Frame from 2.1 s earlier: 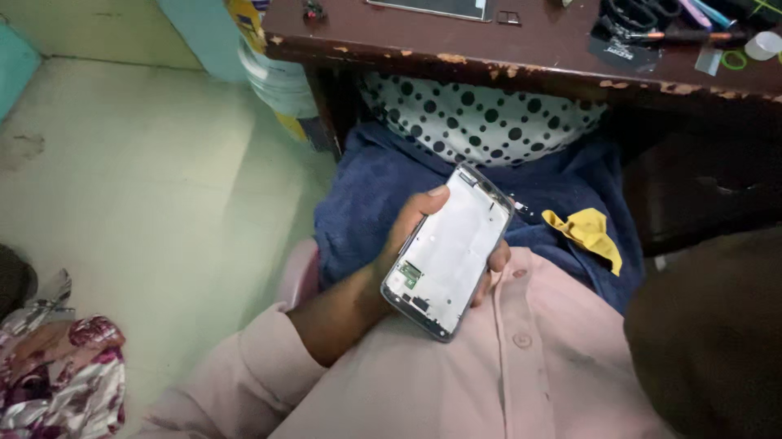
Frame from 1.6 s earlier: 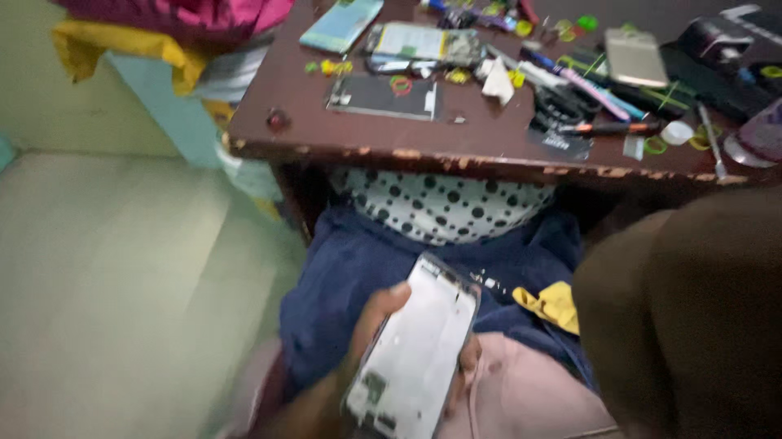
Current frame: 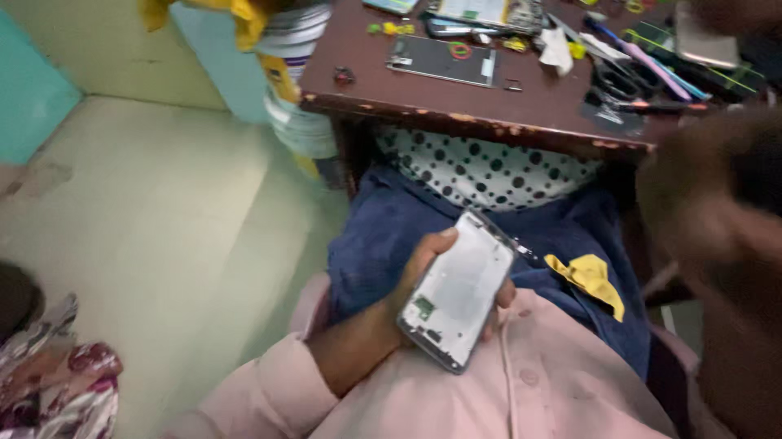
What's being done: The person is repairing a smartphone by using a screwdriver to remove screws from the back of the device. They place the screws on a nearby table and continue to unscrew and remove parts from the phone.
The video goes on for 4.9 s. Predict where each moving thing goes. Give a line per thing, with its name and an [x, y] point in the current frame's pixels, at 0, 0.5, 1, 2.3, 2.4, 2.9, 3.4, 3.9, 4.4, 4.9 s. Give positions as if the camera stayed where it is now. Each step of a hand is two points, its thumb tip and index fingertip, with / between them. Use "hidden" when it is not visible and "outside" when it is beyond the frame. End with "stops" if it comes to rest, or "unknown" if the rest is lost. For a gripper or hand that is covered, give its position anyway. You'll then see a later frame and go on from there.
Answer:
opened smartphone frame: [457, 290] [455, 284] [453, 286] [487, 304] [494, 306] [503, 307] [502, 315] [501, 317] [498, 312] [485, 319]
left hand: [452, 231]/[509, 261] [444, 224]/[492, 258] [434, 225]/[489, 254] [483, 231]/[541, 283] [487, 233]/[554, 288] [502, 232]/[564, 287] [510, 247]/[560, 303] [511, 249]/[559, 299] [504, 249]/[555, 304] [485, 253]/[539, 311]
right hand: [651, 116]/[668, 94] [483, 73]/[484, 58] [472, 63]/[464, 52] [596, 279]/[594, 274] [607, 271]/[602, 267] [599, 277]/[594, 268] [591, 287]/[594, 273] [583, 293]/[591, 274] [595, 282]/[598, 288] [514, 311]/[510, 281]

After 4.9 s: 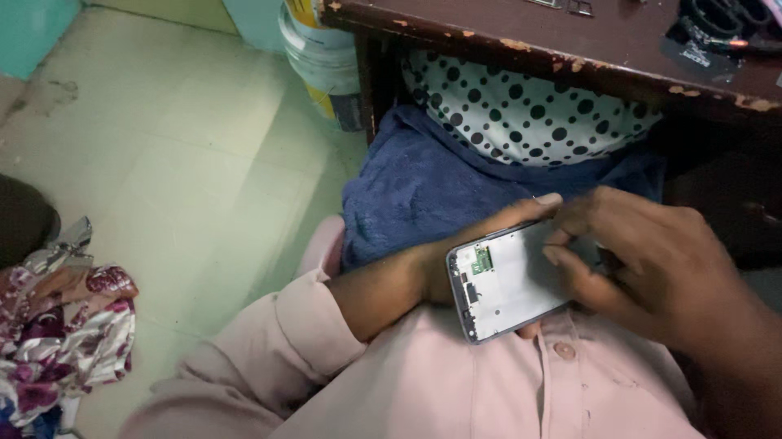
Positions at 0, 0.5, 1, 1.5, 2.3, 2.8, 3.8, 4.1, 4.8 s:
opened smartphone frame: [525, 276] [516, 279] [515, 279] [540, 249] [572, 231] [575, 248] [562, 251] [560, 257] [565, 277]
purple screwdriver with white cap: hidden hidden hidden [648, 204] [760, 255] [694, 250] [723, 167] [705, 195] [679, 227]
left hand: [532, 201]/[588, 268] [515, 202]/[571, 271] [515, 199]/[567, 275] [494, 175]/[557, 245] [557, 190]/[563, 177] [563, 196]/[570, 183] [556, 205]/[564, 197] [554, 213]/[564, 201] [551, 270]/[590, 201]
right hand: [563, 268]/[561, 234] [526, 255]/[531, 220] [516, 255]/[512, 216] [594, 212]/[598, 219] outside [663, 293]/[692, 188] [685, 179]/outside [654, 193]/outside [729, 207]/[704, 166]

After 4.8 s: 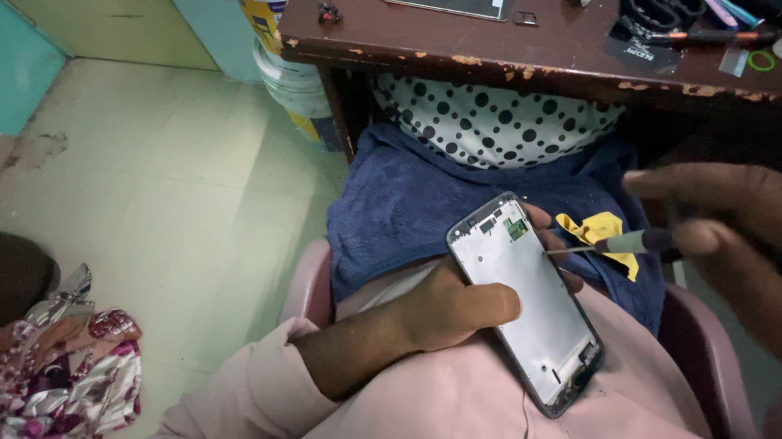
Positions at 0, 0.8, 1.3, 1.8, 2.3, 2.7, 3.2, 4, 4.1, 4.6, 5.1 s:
purple screwdriver with white cap: [635, 241] [633, 240] [633, 240] [632, 239] [631, 243] [629, 234] [621, 242] [625, 239] [627, 237] [619, 245] [630, 237]
right hand: [680, 219]/[652, 177] [670, 203]/[631, 181] [664, 196]/[634, 169] [665, 212]/[629, 176] [659, 198]/[621, 166] [678, 218]/[633, 163] [638, 219]/[611, 178] [659, 217]/[626, 178] [659, 221]/[619, 179] [654, 231]/[622, 203] [651, 212]/[614, 175]

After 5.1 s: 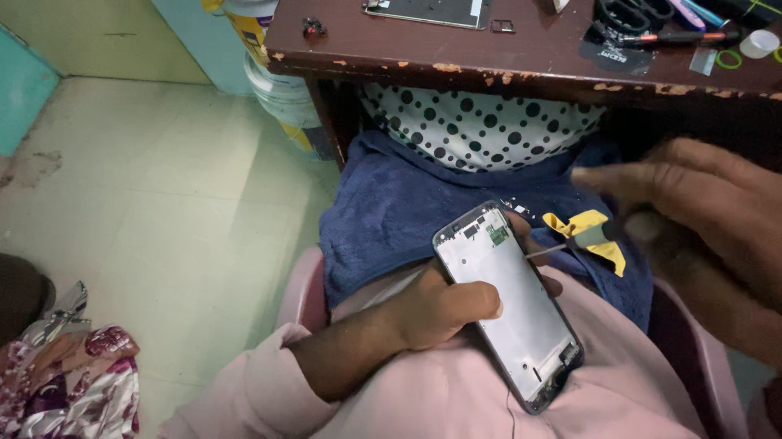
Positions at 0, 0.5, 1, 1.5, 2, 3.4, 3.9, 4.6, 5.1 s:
opened smartphone frame: [508, 306] [511, 307] [508, 308] [506, 307] [500, 298] [443, 292] stops
purple screwdriver with white cap: [601, 233] [612, 240] [606, 236] [600, 241] [580, 217] hidden hidden hidden hidden
left hand: [487, 300]/[530, 230] [489, 300]/[530, 231] [486, 299]/[530, 233] [483, 297]/[526, 230] [483, 286]/[511, 214] [411, 238]/[459, 192] [415, 238]/[462, 193] stops
right hand: [619, 208]/[585, 174] [645, 211]/[611, 194] [634, 221]/[595, 192] [626, 220]/[598, 197] [606, 186]/[581, 158] [414, 9]/outside outside outside outside

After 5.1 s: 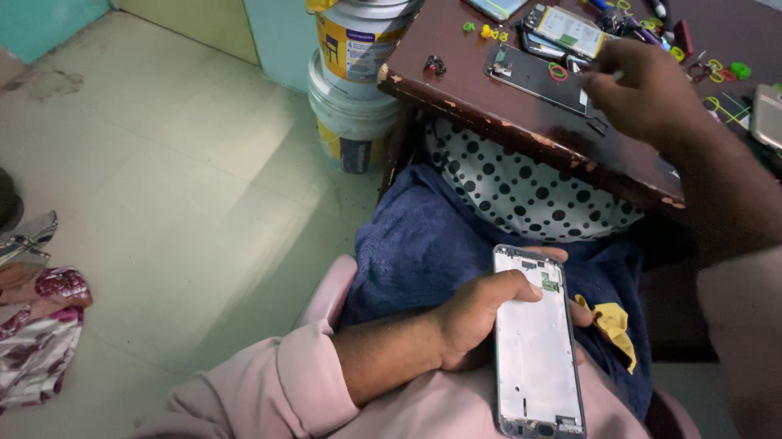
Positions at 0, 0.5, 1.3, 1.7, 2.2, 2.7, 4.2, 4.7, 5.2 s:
opened smartphone frame: [538, 344] [554, 353] [581, 370] [580, 368] [565, 361] [569, 364] [534, 340] [515, 353] [518, 369]
purple screwdriver with white cap: hidden hidden [686, 297] [678, 302] [643, 313] [644, 318] hidden [576, 213] [575, 262]
left hand: [529, 288]/[567, 258] [546, 300]/[577, 255] [584, 323]/[608, 262] [586, 322]/[609, 257] [563, 313]/[583, 256] [568, 315]/[593, 255] [520, 291]/[549, 258] [520, 300]/[565, 289] [523, 323]/[572, 303]
right hand: [587, 81]/[592, 82] [635, 249]/[631, 246] [626, 294]/[622, 282] [625, 291]/[624, 280] [594, 270]/[593, 267] [602, 274]/[599, 271] [524, 73]/[533, 63] [545, 242]/[536, 234] [538, 281]/[518, 267]

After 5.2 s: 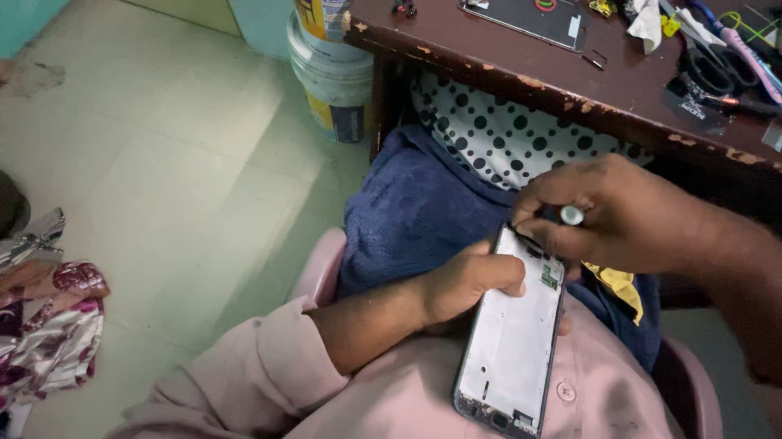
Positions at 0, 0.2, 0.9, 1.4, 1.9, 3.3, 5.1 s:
purple screwdriver with white cap: [569, 216] [554, 237] [559, 237] [562, 197] [562, 196] [599, 106] hidden
left hand: [514, 284]/[568, 259] [519, 284]/[557, 272] [516, 282]/[551, 278] [522, 293]/[566, 259] [525, 295]/[570, 261] [514, 293]/[571, 258] [511, 290]/[568, 252]
right hand: [530, 239]/[508, 225] [523, 255]/[511, 222] [529, 258]/[517, 223] [524, 235]/[519, 236] [531, 233]/[516, 239] [560, 136]/[544, 128] [584, 49]/[585, 37]

